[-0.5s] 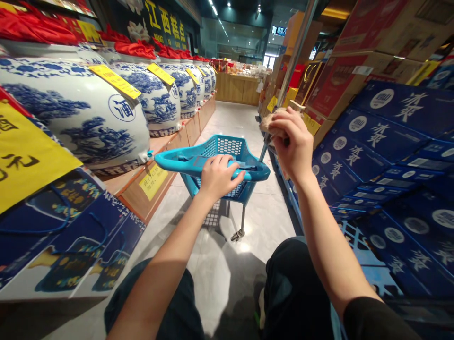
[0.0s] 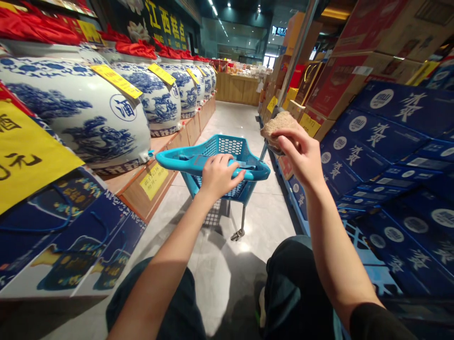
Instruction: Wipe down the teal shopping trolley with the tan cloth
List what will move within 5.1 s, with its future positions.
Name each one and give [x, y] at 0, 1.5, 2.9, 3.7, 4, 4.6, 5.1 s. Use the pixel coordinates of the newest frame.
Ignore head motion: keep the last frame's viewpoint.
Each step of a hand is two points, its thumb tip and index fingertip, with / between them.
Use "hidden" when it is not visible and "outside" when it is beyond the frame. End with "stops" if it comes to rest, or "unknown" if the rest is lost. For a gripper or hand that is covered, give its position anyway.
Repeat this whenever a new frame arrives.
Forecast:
tan cloth: [280, 128] [280, 123] [284, 140] [259, 161] [260, 162] [262, 164] [267, 163]
left hand: [241, 170]/[237, 170] [243, 172]/[238, 170] [229, 174]/[226, 171] [224, 174]/[222, 172] stops
right hand: [275, 140]/[270, 137] [279, 132]/[271, 136] [278, 133]/[278, 132] [264, 150]/[265, 152] unknown

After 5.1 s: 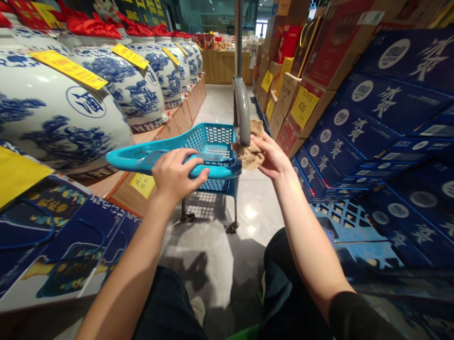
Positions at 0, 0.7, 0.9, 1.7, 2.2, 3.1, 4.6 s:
teal shopping trolley: [207, 160] [207, 160] [207, 160] [208, 160] [208, 160] [207, 163] [197, 165]
tan cloth: [250, 151] [243, 131] [251, 140] [247, 133] [252, 135] [243, 129] [235, 93]
left hand: [203, 168]/[202, 166] [204, 168]/[203, 165] [205, 167]/[203, 165] [204, 166]/[203, 165] [211, 168]/[208, 164] [214, 169]/[211, 165] [222, 168]/[216, 164]
right hand: [245, 135]/[248, 132] [245, 134]/[244, 120] [246, 136]/[248, 121] [248, 134]/[251, 125] [250, 136]/[253, 127] [245, 127]/[250, 121] [232, 96]/[230, 106]

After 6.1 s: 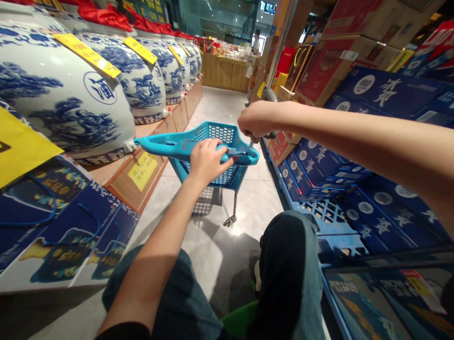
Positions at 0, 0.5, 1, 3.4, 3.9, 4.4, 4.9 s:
tan cloth: [250, 133] [252, 130] [249, 146] [252, 139] [253, 111] [260, 99] [284, 55]
right hand: [247, 137]/[243, 133] [249, 128]/[243, 129] [244, 147]/[241, 149] [240, 134]/[242, 134] [252, 109]/[251, 117] [271, 91]/[252, 94] [289, 54]/[263, 55]

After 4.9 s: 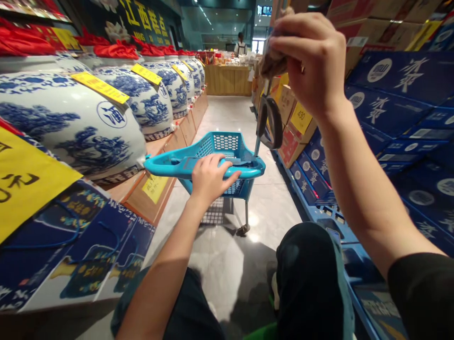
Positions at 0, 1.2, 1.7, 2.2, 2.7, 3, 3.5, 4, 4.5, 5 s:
teal shopping trolley: [217, 167] [229, 170] [231, 165] [232, 170] [231, 173] [230, 168] [231, 173] [254, 184] [271, 210] [276, 217]
tan cloth: [275, 57] [272, 104] [273, 106] [259, 111] [215, 139] [198, 158] [219, 146] [219, 76] [219, 72] [213, 112]
left hand: [236, 171]/[231, 167] [212, 175]/[219, 165] [257, 189]/[251, 188] [241, 183]/[239, 178] [195, 167]/[193, 153] [169, 133]/[153, 121] [182, 121]/[178, 126] [208, 130]/[201, 134] [204, 141]/[193, 152] [206, 149]/[201, 152]
right hand: [281, 55]/[253, 60] [266, 128]/[261, 84] [265, 132]/[261, 93] [261, 117]/[256, 97] [222, 143]/[212, 132] [209, 158]/[196, 152] [220, 146]/[217, 135] [222, 83]/[215, 55] [226, 84]/[214, 51] [221, 128]/[210, 99]

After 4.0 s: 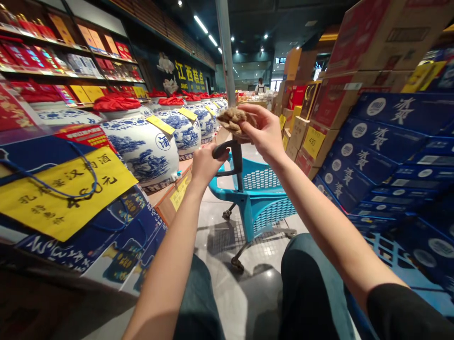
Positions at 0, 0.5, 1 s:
teal shopping trolley: [259, 194] [270, 214] [275, 220]
tan cloth: [235, 122] [234, 123] [229, 143]
left hand: [226, 152]/[222, 154] [223, 159]/[216, 166] [224, 164]/[220, 166]
right hand: [236, 126]/[233, 112] [237, 128]/[232, 113] [232, 151]/[228, 137]

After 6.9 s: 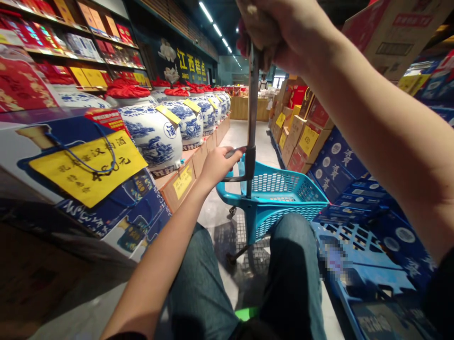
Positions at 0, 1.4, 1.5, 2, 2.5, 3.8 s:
tan cloth: hidden hidden outside outside [256, 12] [263, 38]
left hand: [245, 149]/[236, 164] [219, 102]/[207, 107] [221, 98]/[208, 102] [222, 86]/[214, 96] [217, 88]/[209, 98] [213, 110]/[202, 116]

